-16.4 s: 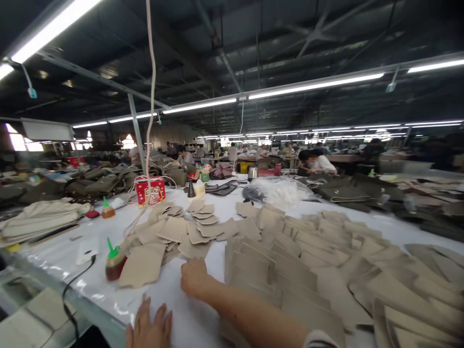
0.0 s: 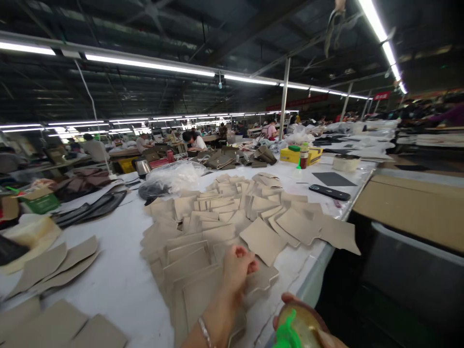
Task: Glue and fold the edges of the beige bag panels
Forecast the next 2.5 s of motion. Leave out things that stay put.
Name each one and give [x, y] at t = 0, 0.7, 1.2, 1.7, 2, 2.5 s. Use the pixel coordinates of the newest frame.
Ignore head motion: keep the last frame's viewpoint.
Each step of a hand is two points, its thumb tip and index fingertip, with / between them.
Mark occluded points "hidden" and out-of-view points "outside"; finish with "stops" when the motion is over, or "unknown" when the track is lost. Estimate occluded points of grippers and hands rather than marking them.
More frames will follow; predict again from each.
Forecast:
glue bottle with green nozzle: hidden hidden outside [159, 339] [141, 339] [126, 339]
beige bag panel: [259, 276] [261, 244] stops
beige bag panel: [99, 335] outside outside outside outside outside
left hand: [252, 253]/[247, 252] outside outside outside outside outside

